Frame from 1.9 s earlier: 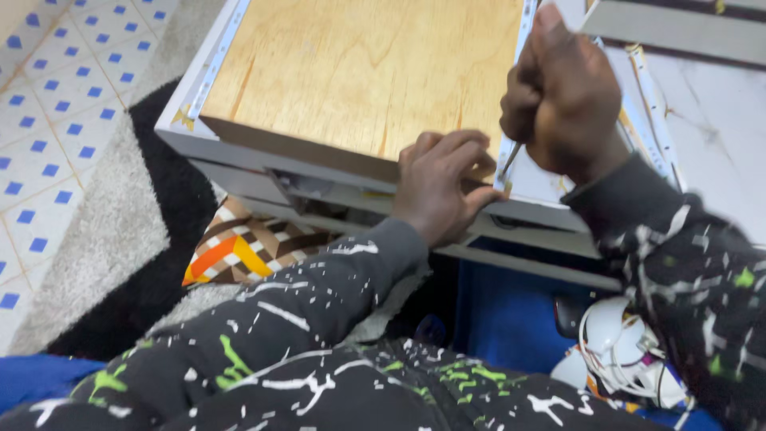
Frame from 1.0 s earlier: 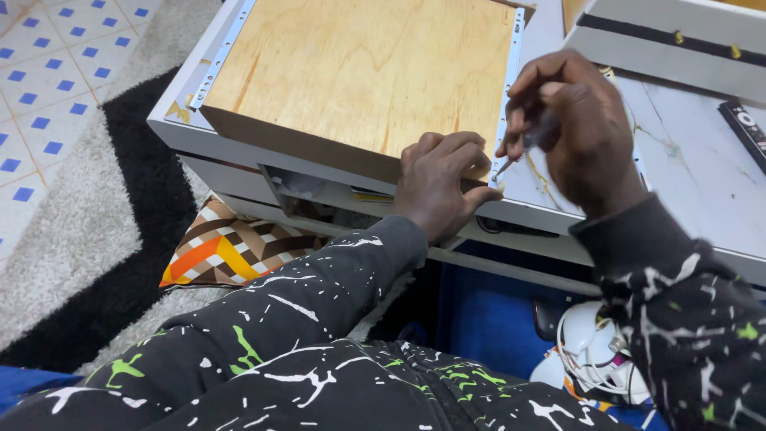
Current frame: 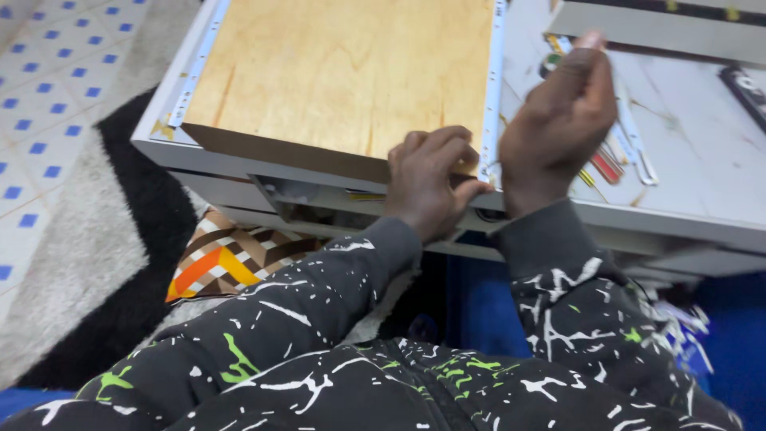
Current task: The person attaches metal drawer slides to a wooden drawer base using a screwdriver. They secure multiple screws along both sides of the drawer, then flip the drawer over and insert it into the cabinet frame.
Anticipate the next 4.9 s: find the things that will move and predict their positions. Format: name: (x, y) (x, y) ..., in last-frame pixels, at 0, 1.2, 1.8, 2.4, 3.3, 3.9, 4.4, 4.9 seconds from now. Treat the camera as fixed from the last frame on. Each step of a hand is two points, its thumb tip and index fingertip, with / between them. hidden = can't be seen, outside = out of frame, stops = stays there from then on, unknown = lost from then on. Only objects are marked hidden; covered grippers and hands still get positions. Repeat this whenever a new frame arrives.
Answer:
clear-handled screwdriver: hidden (501, 150) (517, 139) (502, 143) (563, 162) (533, 187) (578, 127) (532, 158)
left hand: (488, 189)/(472, 163) (491, 187)/(472, 163) (489, 189)/(472, 163) (489, 188)/(470, 162) (485, 186)/(474, 156) (464, 181)/(469, 155) (457, 166)/(453, 150) (479, 102)/(480, 84)
right hand: (594, 32)/(544, 85) (577, 28)/(544, 101) (599, 20)/(565, 74) (555, 15)/(550, 92) (541, 95)/(557, 102) (481, 192)/(492, 174) (541, 84)/(542, 80) (488, 121)/(493, 131)

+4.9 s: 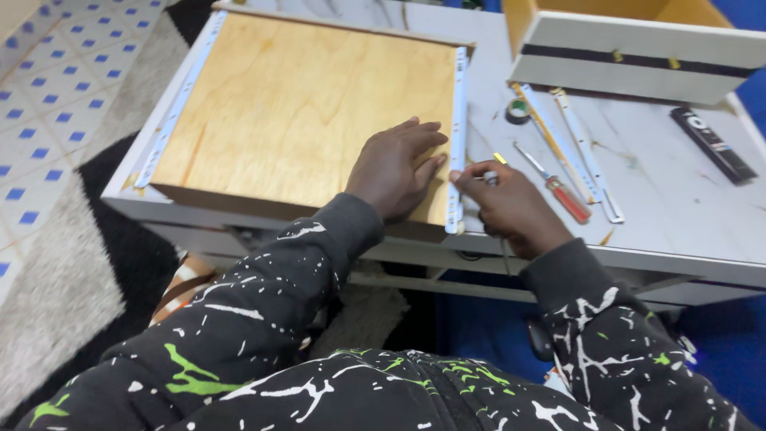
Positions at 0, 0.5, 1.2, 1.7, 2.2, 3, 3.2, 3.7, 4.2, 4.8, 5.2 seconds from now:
clear-handled screwdriver: (497, 210) (485, 226) (547, 70) (484, 15) (481, 23) (465, 24) (462, 22) (469, 12) outside outside outside
left hand: (442, 159)/(442, 141) (450, 157)/(456, 136) (481, 118)/(465, 80) (470, 119)/(457, 91) (469, 120)/(456, 90) (469, 119)/(456, 87) (469, 119)/(456, 87) (468, 120)/(457, 88) (467, 54)/(463, 52) (472, 50)/(466, 45) (469, 49)/(468, 48)
right hand: (452, 176)/(459, 184) (463, 171)/(462, 179) outside/(592, 22) outside outside outside outside outside (458, 0)/outside outside outside

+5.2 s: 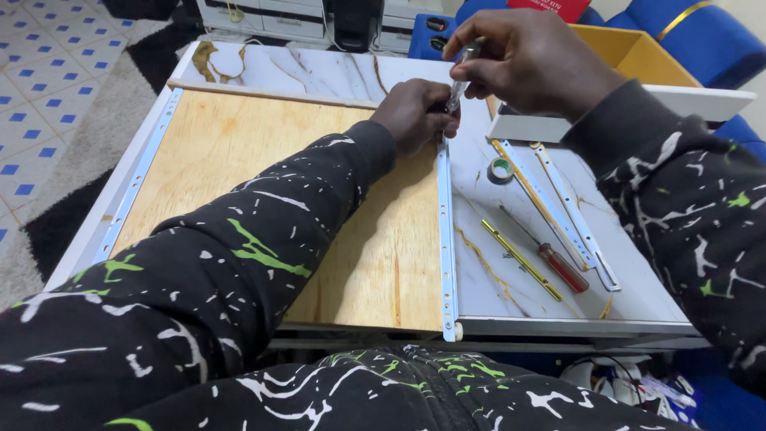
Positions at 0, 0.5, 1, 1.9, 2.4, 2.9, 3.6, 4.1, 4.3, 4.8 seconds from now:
clear-handled screwdriver: (461, 81) (535, 148) (526, 226) (533, 225) stops
red-handled screwdriver: (546, 250) (546, 250) (546, 250) (606, 156) (482, 76) (480, 80) (471, 79) (471, 56) (472, 63) (469, 66)
left hand: (451, 123)/(450, 122) (436, 135)/(438, 115) (445, 140)/(442, 122) (427, 126)/(429, 104) (433, 137)/(440, 119) (432, 137)/(441, 120) (439, 140)/(444, 122) (468, 86)/(469, 81) (472, 96)/(471, 88) (478, 93)/(474, 98)
right hand: (457, 71)/(454, 56) (551, 146)/(566, 147) (539, 231)/(549, 233) (580, 155)/(605, 142) (493, 46)/(504, 20) (488, 53)/(499, 20) (459, 46)/(476, 33) (475, 31)/(469, 17) (468, 40)/(490, 25) (469, 32)/(463, 29)

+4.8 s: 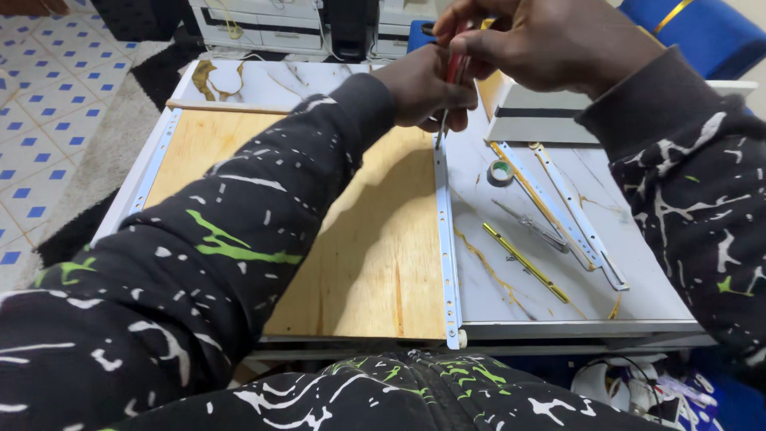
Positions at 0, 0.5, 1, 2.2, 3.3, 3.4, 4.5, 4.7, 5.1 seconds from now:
red-handled screwdriver: (455, 74) (472, 86) (458, 77) (458, 70) (470, 34) (472, 29) (474, 29) (462, 62) (457, 68)
left hand: (470, 98)/(467, 103) (491, 96)/(477, 92) (472, 94)/(475, 103) (488, 89)/(477, 68) (495, 80)/(490, 73) (496, 73)/(495, 61) (504, 72)/(502, 60) (479, 108)/(472, 99) (493, 95)/(480, 77)
right hand: (455, 39)/(450, 37) (449, 37)/(493, 38) (452, 51)/(464, 37) (468, 43)/(480, 21) (436, 38)/(483, 41) (440, 44)/(464, 27) (436, 33)/(465, 32) (463, 53)/(450, 42) (452, 48)/(458, 32)

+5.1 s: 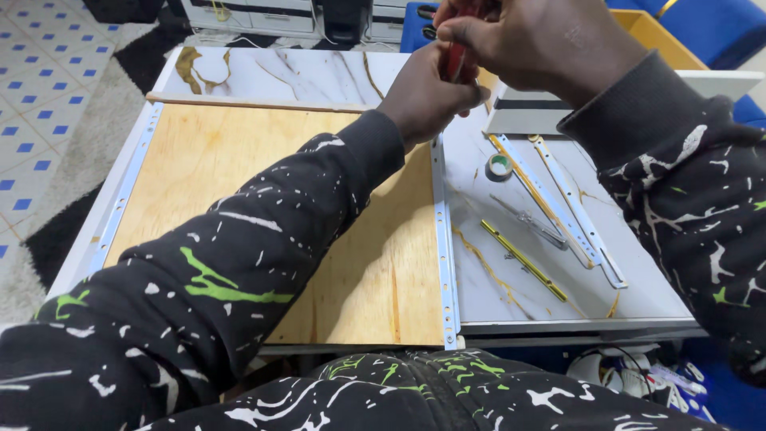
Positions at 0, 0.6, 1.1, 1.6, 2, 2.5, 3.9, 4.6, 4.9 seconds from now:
red-handled screwdriver: (455, 62) (462, 73) (449, 78) (463, 80) (451, 91) (452, 114) (459, 90) (443, 99) (479, 76)
left hand: (493, 90)/(479, 71) (484, 91)/(479, 97) (474, 95)/(462, 73) (473, 95)/(473, 104) (434, 154)/(434, 123) (441, 147)/(438, 130) (444, 149)/(439, 135) (438, 147)/(437, 129) (429, 135)/(427, 115)
right hand: (450, 41)/(456, 23) (457, 22)/(463, 17) (450, 12)/(448, 21) outside/(465, 5) (444, 13)/(444, 50) outside/(477, 33) outside/(447, 27) outside/(460, 3) outside/(491, 8)

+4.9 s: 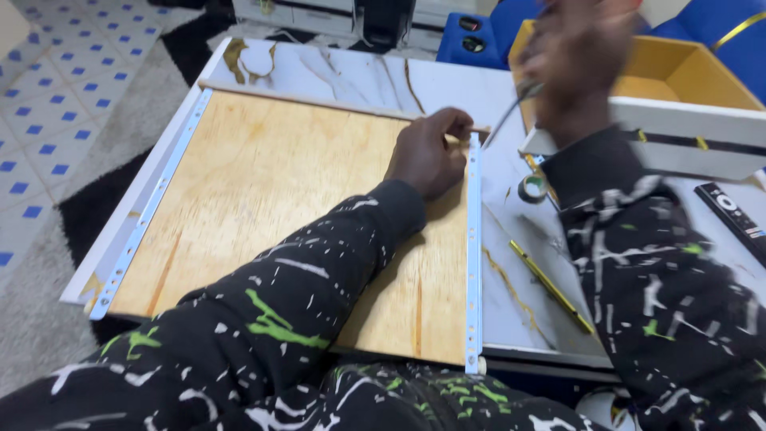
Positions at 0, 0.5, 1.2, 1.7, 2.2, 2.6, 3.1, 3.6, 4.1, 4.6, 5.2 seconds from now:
wooden drawer with metal slides: (305, 215) (305, 215) (301, 220) (325, 218) (321, 212) (311, 225) (309, 250) stops
red-handled screwdriver: (527, 91) (508, 242) (512, 261) (514, 262) (518, 293) outside (523, 421) (596, 413) (546, 345) (539, 345) (519, 369)
left hand: (466, 145)/(467, 125) (450, 141)/(458, 128) (439, 142)/(439, 119) (196, 169)/(158, 177) (190, 175)/(167, 170) (400, 303)/(369, 211) (428, 349)/(398, 226) (462, 400)/(419, 262) (476, 383)/(419, 268) stops
right hand: outside/(549, 23) (477, 174)/(476, 193) (467, 187)/(468, 197) (460, 193)/(470, 208) (450, 224)/(465, 232) (454, 359)/(475, 356) (463, 373)/(471, 353) (626, 307)/(612, 329) (698, 296)/(625, 311) (681, 302)/(611, 309) (598, 320)/(550, 309)

